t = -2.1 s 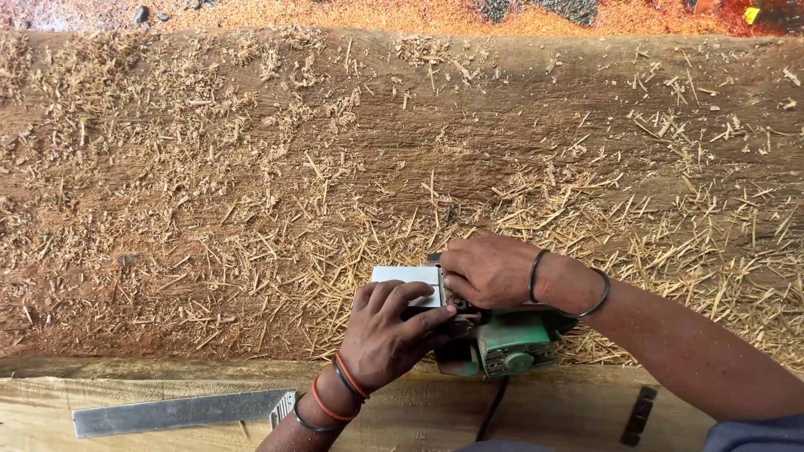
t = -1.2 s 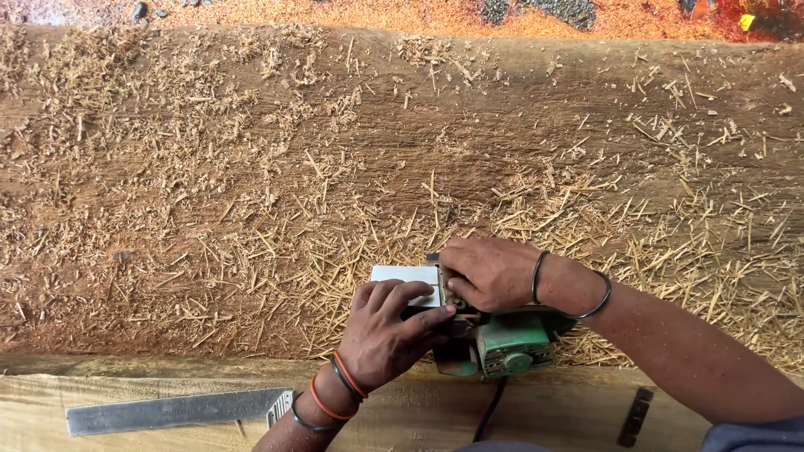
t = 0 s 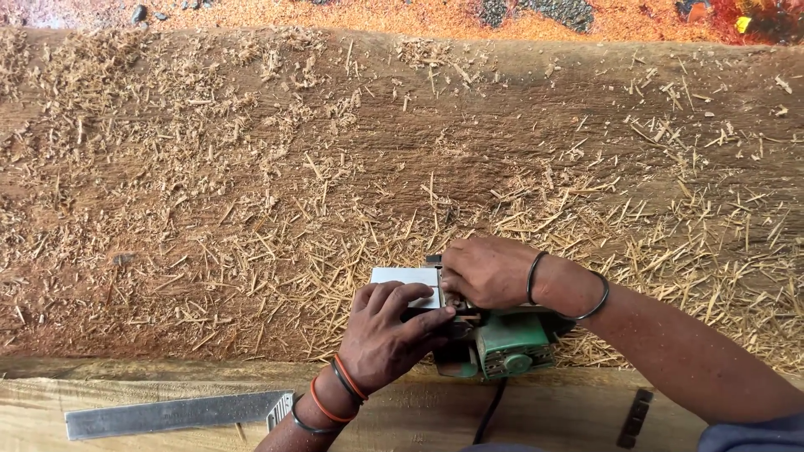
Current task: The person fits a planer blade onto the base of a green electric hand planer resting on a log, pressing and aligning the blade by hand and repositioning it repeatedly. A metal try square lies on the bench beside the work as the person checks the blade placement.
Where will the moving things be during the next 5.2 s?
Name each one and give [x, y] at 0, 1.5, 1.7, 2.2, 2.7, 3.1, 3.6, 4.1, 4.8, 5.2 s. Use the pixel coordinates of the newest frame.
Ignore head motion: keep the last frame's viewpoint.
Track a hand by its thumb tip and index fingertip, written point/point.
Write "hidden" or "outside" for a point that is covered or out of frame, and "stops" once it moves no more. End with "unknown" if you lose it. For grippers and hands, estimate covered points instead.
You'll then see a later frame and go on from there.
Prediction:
right hand: [444, 282]/[457, 275] [450, 288]/[454, 281] [444, 287]/[453, 282] [450, 289]/[453, 283] [446, 288]/[457, 282] [459, 304]/[453, 296] [455, 304]/[457, 294] [455, 304]/[454, 294] [453, 271]/[455, 264] [451, 274]/[456, 270]

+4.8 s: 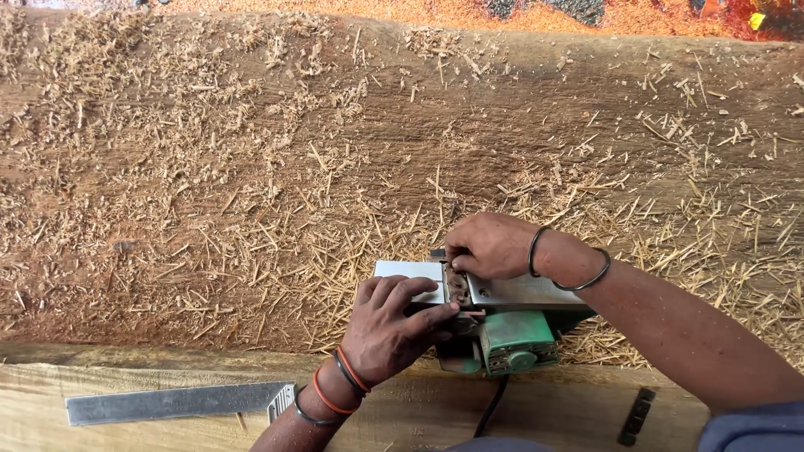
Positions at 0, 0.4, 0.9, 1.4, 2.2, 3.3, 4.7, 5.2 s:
slotted metal planer blade: [636, 417] [636, 417] [636, 417] [636, 417] [636, 417] [636, 417] [645, 395] [628, 415]
green electric hand planer: [480, 314] [481, 314] [480, 313] [482, 311] [488, 312] stops
left hand: [443, 336]/[454, 307] [443, 335]/[456, 307] [443, 334]/[455, 305] [438, 323]/[470, 297] [441, 324]/[470, 292] [444, 327]/[455, 293] [441, 323]/[452, 292] [438, 326]/[446, 294]
right hand: [457, 267]/[458, 261] [454, 270]/[460, 266] [454, 268]/[461, 266] [545, 274]/[542, 260] [568, 315]/[591, 273] [671, 381]/[696, 347] [623, 413]/[648, 349] outside/[578, 357]

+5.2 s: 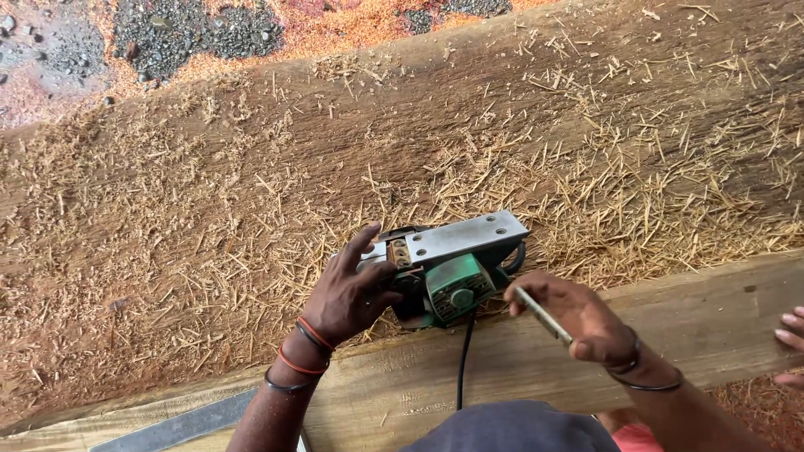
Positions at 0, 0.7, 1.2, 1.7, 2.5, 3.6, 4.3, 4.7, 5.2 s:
slotted metal planer blade: [544, 315] [504, 327] [515, 322] [522, 318] [522, 297] [488, 329] [461, 328] [446, 350] [426, 352]
left hand: [396, 298]/[393, 267] [426, 303]/[388, 254] [396, 291]/[386, 283] [419, 235]/[410, 218] [422, 253]/[410, 222] [475, 367]/[452, 229] [406, 328]/[384, 265] [430, 407]/[389, 268] [422, 401]/[412, 271]
right hand: [573, 350]/[516, 289] [545, 341]/[468, 318] [559, 333]/[475, 310] [567, 330]/[480, 306] [573, 294]/[479, 290] [537, 314]/[461, 323] [482, 322]/[473, 320] [458, 330]/[452, 329] [440, 333]/[432, 331]

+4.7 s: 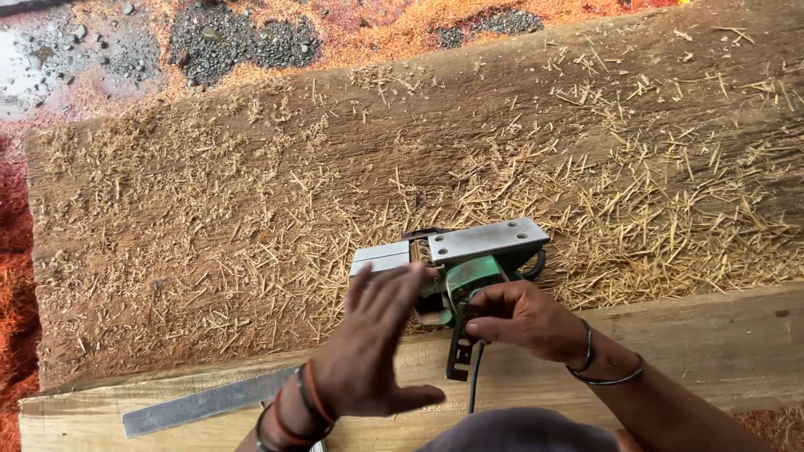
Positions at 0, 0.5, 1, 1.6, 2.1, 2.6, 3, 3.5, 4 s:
slotted metal planer blade: [461, 343] [443, 343] [395, 293] [393, 254] [402, 246] [389, 246] [395, 249] [396, 249] [409, 253]
left hand: [443, 394]/[412, 256] [436, 388]/[433, 261] [394, 328]/[369, 220] [386, 290]/[372, 188] [403, 276]/[388, 187] [388, 278]/[372, 189] [394, 281]/[379, 195] [395, 281]/[384, 196] [409, 283]/[403, 198]
right hand: [474, 326]/[468, 325] [457, 328]/[448, 326] [457, 277]/[450, 265] [430, 269]/[436, 255] [428, 270]/[424, 252] [432, 272]/[428, 265] stops

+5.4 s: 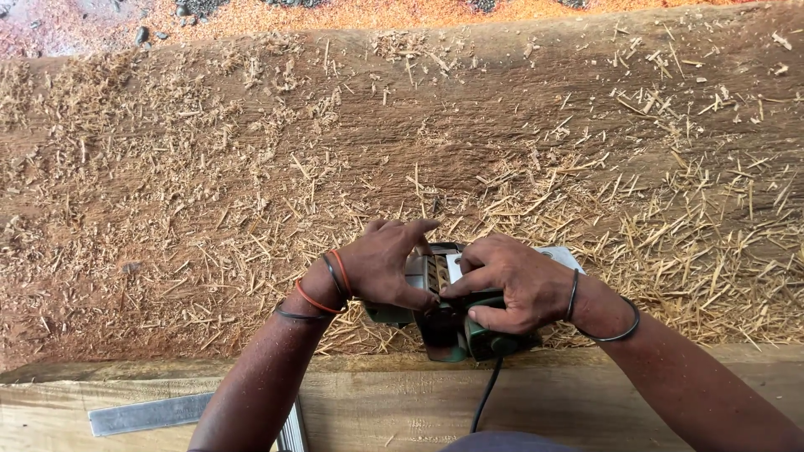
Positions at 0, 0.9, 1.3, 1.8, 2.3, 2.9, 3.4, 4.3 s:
right hand: [480, 315]/[451, 297] [502, 290]/[477, 261] [479, 285]/[465, 266] [459, 299]/[447, 278] [462, 299]/[445, 277] [462, 302]/[443, 278] [462, 299]/[444, 274] [469, 290]/[452, 268]

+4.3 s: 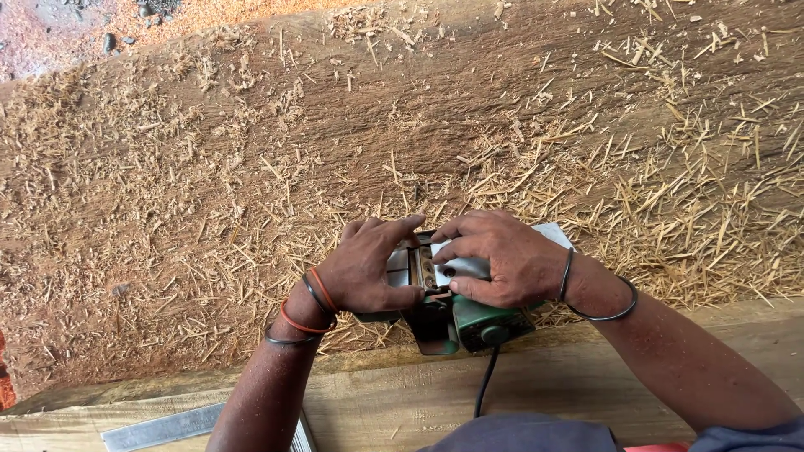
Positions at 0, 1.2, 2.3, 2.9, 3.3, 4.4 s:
right hand: [456, 289]/[438, 266] [453, 297]/[434, 275] [454, 298]/[430, 275] [453, 299]/[429, 276] [454, 300]/[430, 276] [460, 270]/[442, 250]

